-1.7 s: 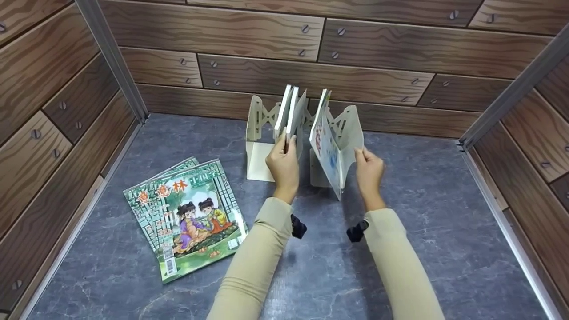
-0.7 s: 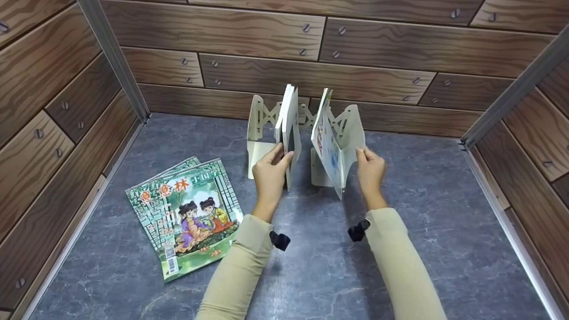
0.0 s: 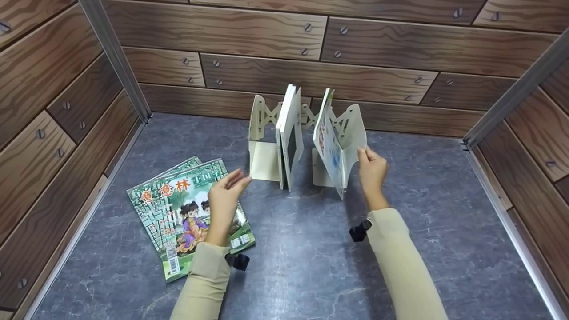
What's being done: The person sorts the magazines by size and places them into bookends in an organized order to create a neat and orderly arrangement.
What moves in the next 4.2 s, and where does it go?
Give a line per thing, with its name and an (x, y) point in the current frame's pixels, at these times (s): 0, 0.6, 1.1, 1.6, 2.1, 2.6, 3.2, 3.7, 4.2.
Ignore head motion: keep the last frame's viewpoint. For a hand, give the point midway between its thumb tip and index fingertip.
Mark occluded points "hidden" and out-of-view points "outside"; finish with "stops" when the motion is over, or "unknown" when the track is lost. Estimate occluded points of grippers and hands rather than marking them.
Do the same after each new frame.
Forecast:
green illustrated magazine: (203, 216) (203, 216) (203, 216) (203, 216) (203, 216) (207, 215) (211, 213) (211, 213) (196, 203)
left hand: (255, 177) (207, 199) (179, 218) (169, 221) (163, 220) (175, 221) (193, 222) (187, 219) (182, 214)

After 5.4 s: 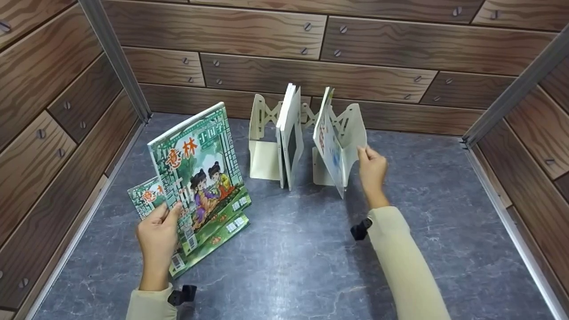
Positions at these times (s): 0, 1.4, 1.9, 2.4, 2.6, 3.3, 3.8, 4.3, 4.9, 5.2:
green illustrated magazine: (201, 180) (235, 155) (245, 140) (250, 137) (252, 137) (254, 132) stops
left hand: (185, 218) (227, 193) (247, 171) (254, 166) (256, 164) (259, 161) (259, 161) (240, 174) (200, 190) (182, 204)

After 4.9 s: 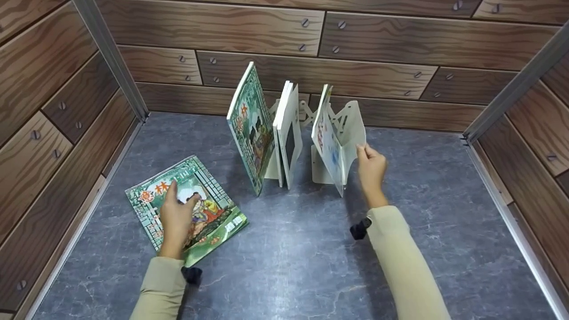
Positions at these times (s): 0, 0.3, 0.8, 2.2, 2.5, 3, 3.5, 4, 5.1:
green illustrated magazine: (185, 213) (185, 213) (185, 213) (185, 216) (186, 215) (185, 215) (184, 211) (183, 206) (170, 185)
left hand: (198, 190) (180, 204) (163, 224) (159, 225) (165, 222) (165, 222) unknown

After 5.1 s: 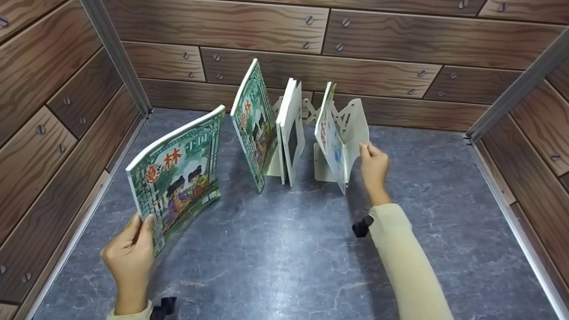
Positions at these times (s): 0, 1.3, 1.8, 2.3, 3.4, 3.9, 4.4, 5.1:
green illustrated magazine: (180, 180) (232, 167) (245, 153) (252, 140) (255, 131) stops
left hand: (158, 216) (213, 197) (235, 184) (249, 170) (254, 160) (262, 157) (266, 157) (268, 160)

